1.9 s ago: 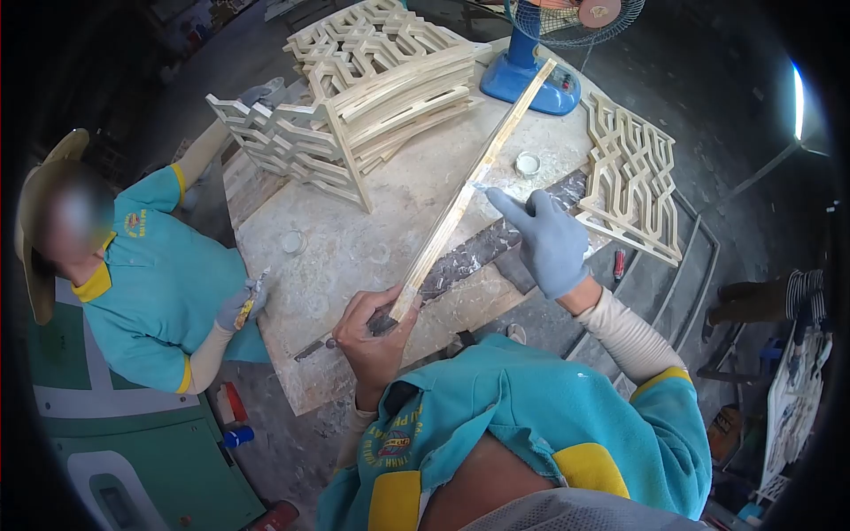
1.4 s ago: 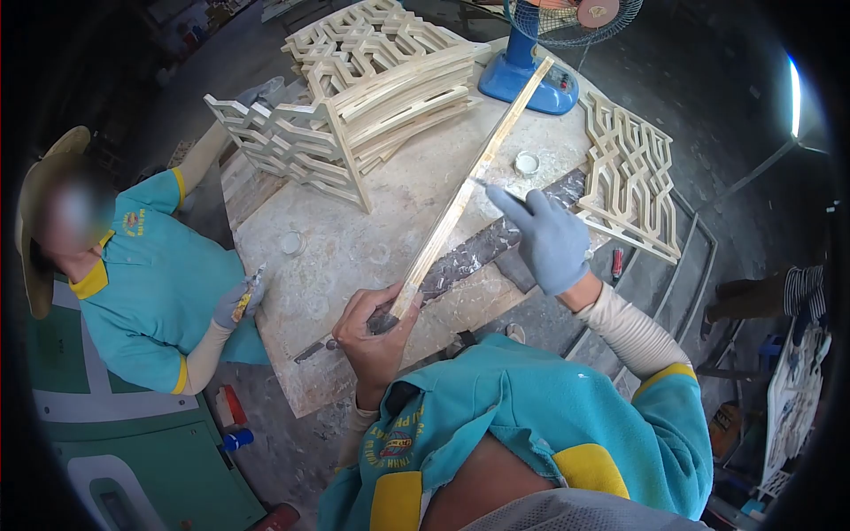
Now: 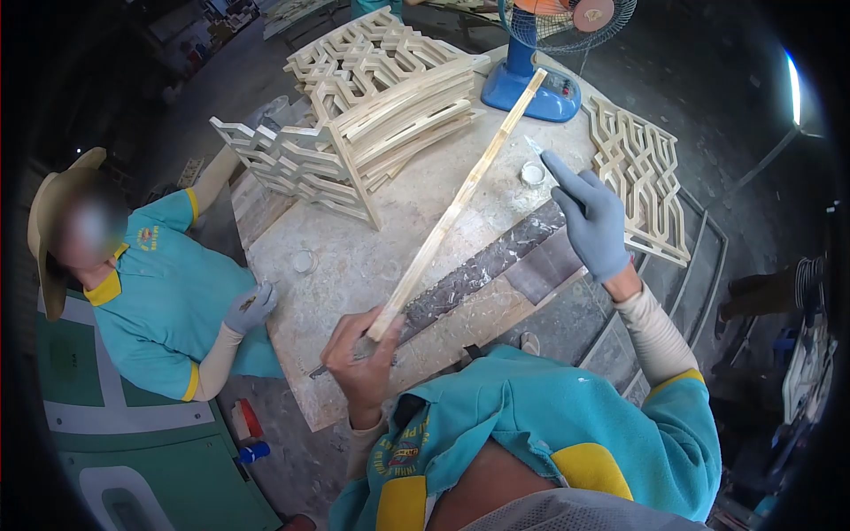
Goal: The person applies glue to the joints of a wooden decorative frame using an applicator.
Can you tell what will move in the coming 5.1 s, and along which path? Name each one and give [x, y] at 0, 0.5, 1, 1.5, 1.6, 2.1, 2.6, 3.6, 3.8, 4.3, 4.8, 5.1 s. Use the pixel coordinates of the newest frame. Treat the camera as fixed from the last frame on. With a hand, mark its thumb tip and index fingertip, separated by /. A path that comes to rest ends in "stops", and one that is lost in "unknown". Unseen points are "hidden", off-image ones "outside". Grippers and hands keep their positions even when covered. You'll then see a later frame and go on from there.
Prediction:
small glue applicator blade: [535, 146] [491, 183] [497, 199] [508, 179] [498, 189] [549, 170] [540, 171] [505, 173] [490, 179] [492, 189] [505, 186] [496, 197]
left hand: [397, 321]/[380, 306] [388, 334]/[371, 313] [390, 336]/[374, 315] [391, 333]/[377, 310] [389, 333]/[375, 310] [373, 321]/[357, 299] [374, 322]/[357, 301] [377, 323]/[361, 301] [380, 324]/[364, 302] [385, 324]/[367, 304] [386, 330]/[371, 307] [387, 331]/[372, 308]
right hand: [564, 194]/[547, 154] [515, 230]/[501, 193] [535, 234]/[510, 200] [535, 227]/[511, 188] [536, 223]/[509, 188] [560, 169]/[560, 168] [550, 167]/[553, 166] [549, 202]/[519, 173] [532, 211]/[503, 182] [533, 219]/[506, 189] stops

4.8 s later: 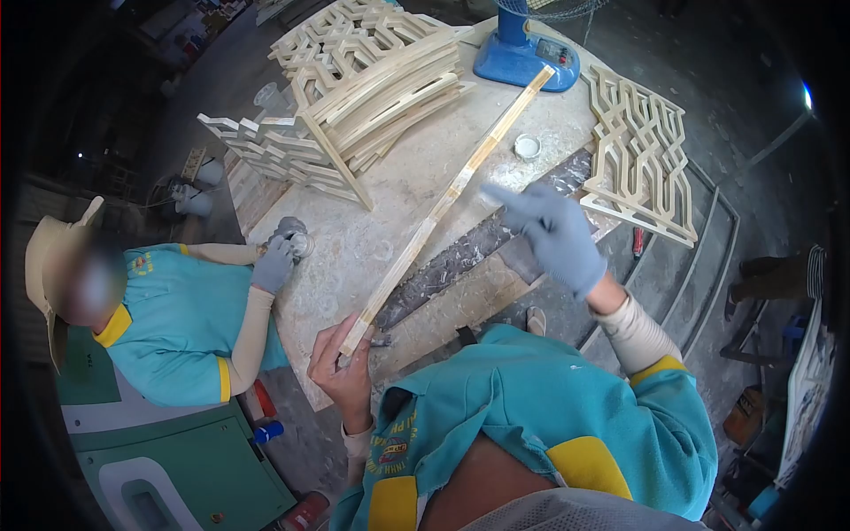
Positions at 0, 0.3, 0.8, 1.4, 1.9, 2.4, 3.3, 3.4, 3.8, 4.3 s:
small glue applicator blade: [481, 186] [473, 197] [481, 185] [474, 133] [486, 135] [481, 152] [476, 146] [468, 161] [466, 158] [482, 122]
right hand: [518, 229]/[482, 192] [516, 225]/[488, 189] [520, 219]/[494, 182] [528, 175]/[488, 137] [538, 184]/[502, 136] [534, 193]/[492, 153] [530, 186]/[486, 147] [528, 195]/[480, 156] [524, 189]/[478, 155] [532, 163]/[491, 121]

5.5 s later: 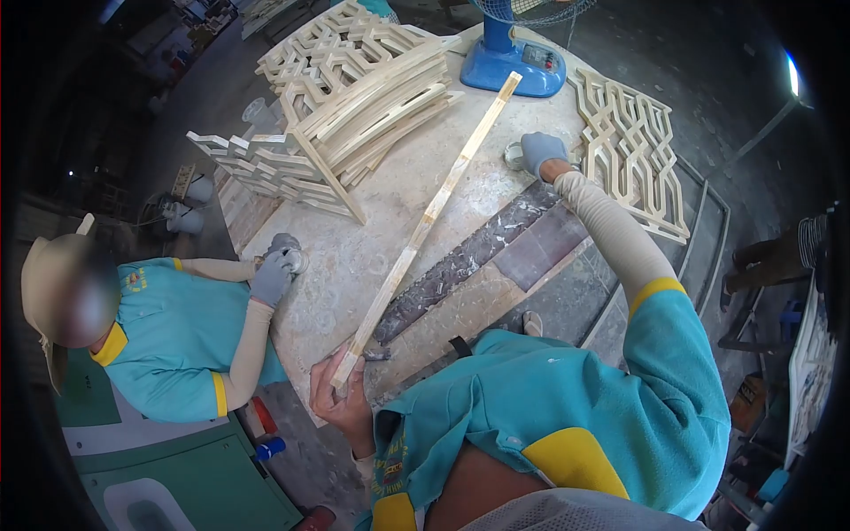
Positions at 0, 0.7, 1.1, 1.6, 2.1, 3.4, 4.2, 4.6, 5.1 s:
wooden lattice panel: [422, 231] [417, 223] [418, 223] [421, 226] [421, 229] [432, 237] [433, 242] [453, 253] [443, 244]
small glue applicator blade: [518, 154] [505, 120] [480, 128] [472, 152] [488, 124] [519, 120] [504, 146] [550, 106] [524, 144]
left hand: [359, 362]/[341, 348] [353, 355]/[331, 341] [351, 356]/[332, 342] [355, 358]/[335, 344] [360, 361]/[339, 345] [374, 369]/[352, 354] [375, 370]/[353, 354] [406, 387]/[388, 366] [394, 377]/[371, 357]
right hand: [525, 154]/[529, 149] [547, 138]/[523, 114] [534, 121]/[488, 124] [531, 154]/[484, 149] [538, 154]/[495, 136] [555, 159]/[524, 126] [545, 173]/[519, 148] [554, 115]/[560, 116] [548, 159]/[532, 151]

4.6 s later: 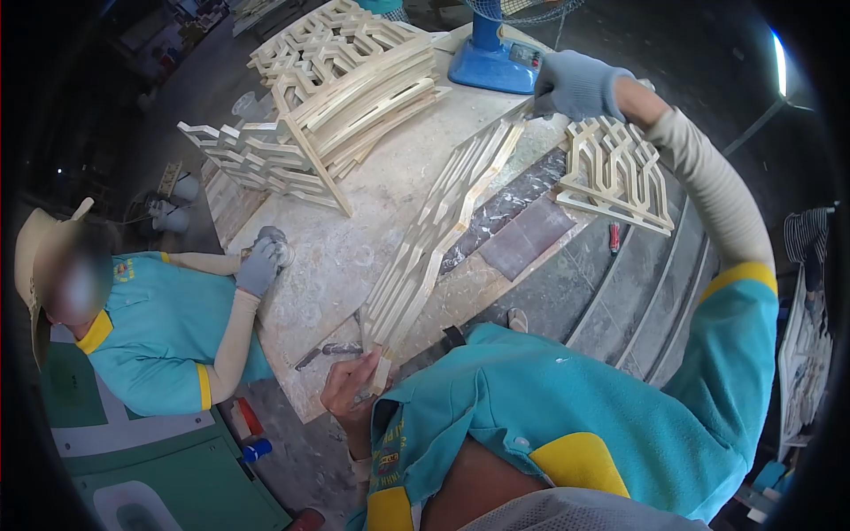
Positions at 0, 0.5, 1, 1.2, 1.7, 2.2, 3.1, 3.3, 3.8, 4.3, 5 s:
wooden lattice panel: [438, 236] [428, 227] [419, 217] [415, 212] [421, 212] [429, 215] [451, 221] [452, 226] [440, 222] [434, 209] [440, 213]
small glue applicator blade: [534, 96] [508, 128] [501, 99] [500, 119] [490, 117] [508, 98] [537, 105] [535, 86] [512, 90] [508, 135] [514, 114]
left hand: [392, 373]/[374, 350] [379, 362]/[357, 340] [357, 349]/[337, 331] [352, 345]/[332, 329] [357, 347]/[337, 327] [366, 346]/[347, 325] [397, 361]/[378, 340] [401, 363]/[384, 340] [386, 348]/[365, 327] [373, 343]/[353, 325] [378, 345]/[360, 327]
right hand: [538, 104]/[544, 105] [532, 142]/[516, 135] [528, 136]/[512, 103] [527, 151]/[511, 122] [525, 144]/[503, 112] [531, 136]/[510, 104] [573, 110]/[548, 105] [556, 88]/[550, 87] [560, 100]/[525, 92] [541, 166]/[522, 135] [546, 145]/[522, 119]

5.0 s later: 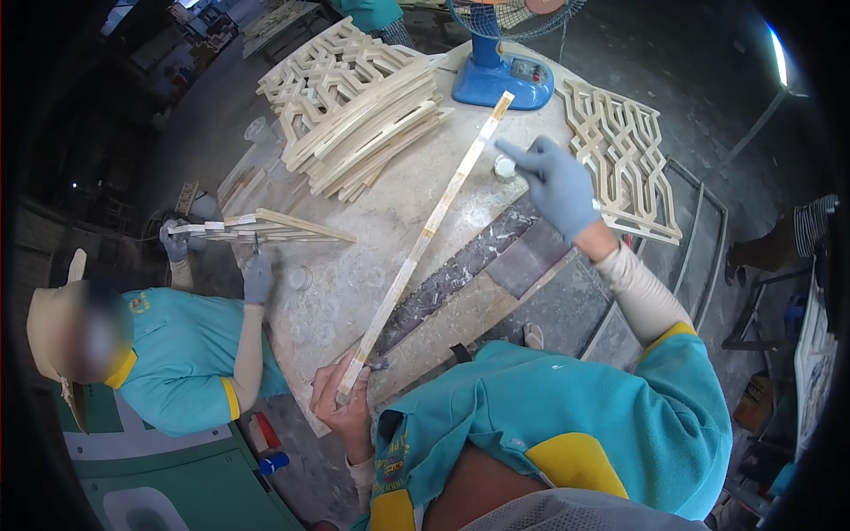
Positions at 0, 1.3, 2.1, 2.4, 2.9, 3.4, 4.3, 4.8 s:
small glue applicator blade: [493, 141] [509, 116] [507, 116] [509, 108] [506, 126] [507, 112] [510, 104] [506, 115]
right hand: [526, 170]/[501, 145] [547, 153]/[517, 118] [548, 147]/[512, 115] [552, 142]/[515, 109] [547, 157]/[512, 127] [550, 144]/[515, 112] [541, 135]/[519, 108] [545, 147]/[513, 117]

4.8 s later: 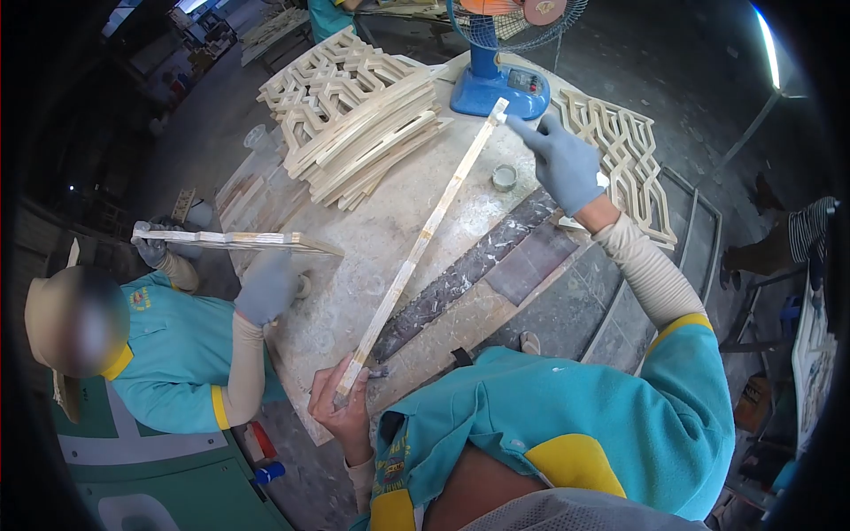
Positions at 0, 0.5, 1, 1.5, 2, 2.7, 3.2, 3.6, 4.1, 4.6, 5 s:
small glue applicator blade: [502, 118] [483, 154] [494, 151] [463, 152] [454, 147] [470, 147] [443, 209] [426, 237] [425, 234] [445, 207] [441, 197]
right hand: [539, 149]/[509, 121] [512, 180]/[488, 159] [506, 185]/[491, 156] [463, 188]/[464, 159] [482, 185]/[465, 156] [498, 179]/[475, 151] [476, 238]/[452, 208] [481, 263]/[436, 235] [476, 260]/[435, 236] [482, 232]/[449, 207] [480, 224]/[453, 198]

